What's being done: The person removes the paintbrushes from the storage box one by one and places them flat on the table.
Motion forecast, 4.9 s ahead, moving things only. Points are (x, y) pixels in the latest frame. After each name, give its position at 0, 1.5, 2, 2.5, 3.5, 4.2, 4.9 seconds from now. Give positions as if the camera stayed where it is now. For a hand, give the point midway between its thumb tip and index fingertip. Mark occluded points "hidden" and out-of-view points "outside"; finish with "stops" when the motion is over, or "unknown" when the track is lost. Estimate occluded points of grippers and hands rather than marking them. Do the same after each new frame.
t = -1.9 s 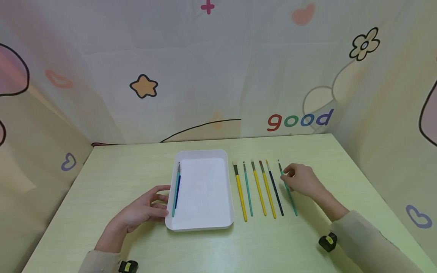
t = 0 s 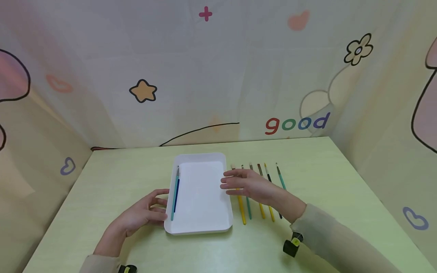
right hand: (227, 176) (200, 179) (194, 178) (189, 179) (178, 192) stops

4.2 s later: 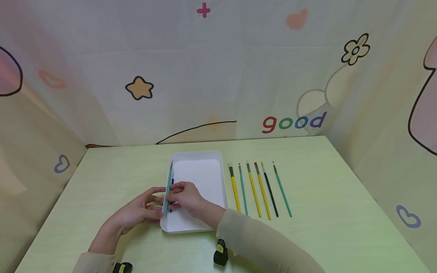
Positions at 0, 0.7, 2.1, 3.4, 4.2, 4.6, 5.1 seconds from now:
teal paintbrush: (168, 188) (171, 187) (194, 189) (233, 182) (254, 184) (267, 179) (284, 178)
right hand: (173, 189) (175, 189) (198, 190) (235, 183) (254, 184) (266, 179) (280, 177)

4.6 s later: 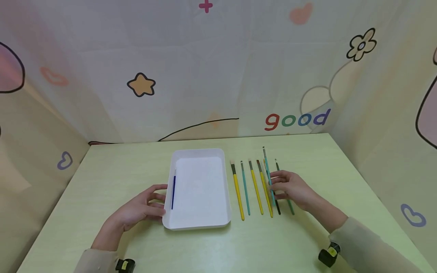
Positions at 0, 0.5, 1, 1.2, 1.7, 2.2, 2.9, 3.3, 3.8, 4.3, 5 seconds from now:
teal paintbrush: (269, 177) (286, 176) (292, 180) (293, 181) (295, 182) stops
right hand: (268, 177) (283, 175) (291, 180) (291, 181) (295, 184) (295, 184) (292, 180) (274, 178) (252, 180) (235, 174) (218, 176)

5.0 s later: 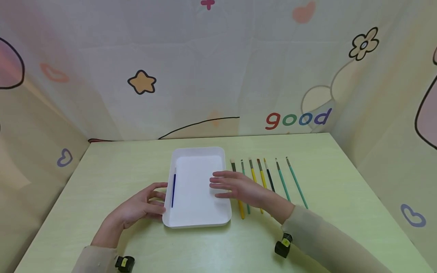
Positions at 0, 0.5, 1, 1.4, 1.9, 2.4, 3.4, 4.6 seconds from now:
right hand: (218, 175) (208, 177) (199, 170) (194, 168) (190, 168) (189, 171) (180, 178) (177, 183)

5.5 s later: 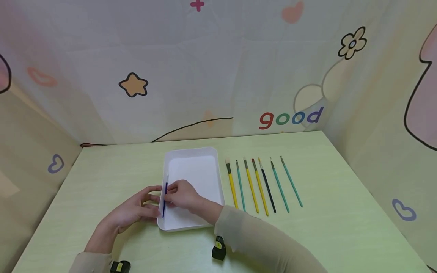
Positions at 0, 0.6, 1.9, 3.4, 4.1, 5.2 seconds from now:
small dark blue paintbrush: (165, 196) (164, 196) (178, 194) (226, 198) (254, 197) (288, 182)
right hand: (171, 191) (170, 191) (181, 189) (226, 192) (252, 190) (283, 178)

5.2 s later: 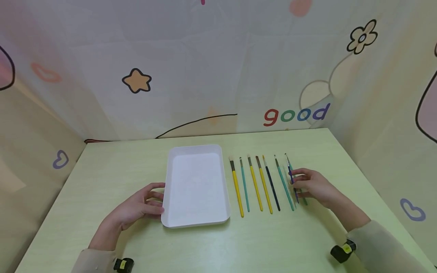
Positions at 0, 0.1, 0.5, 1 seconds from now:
small dark blue paintbrush: (293, 180) (295, 180) (303, 180) (305, 179)
right hand: (287, 176) (290, 175) (298, 175) (300, 175)

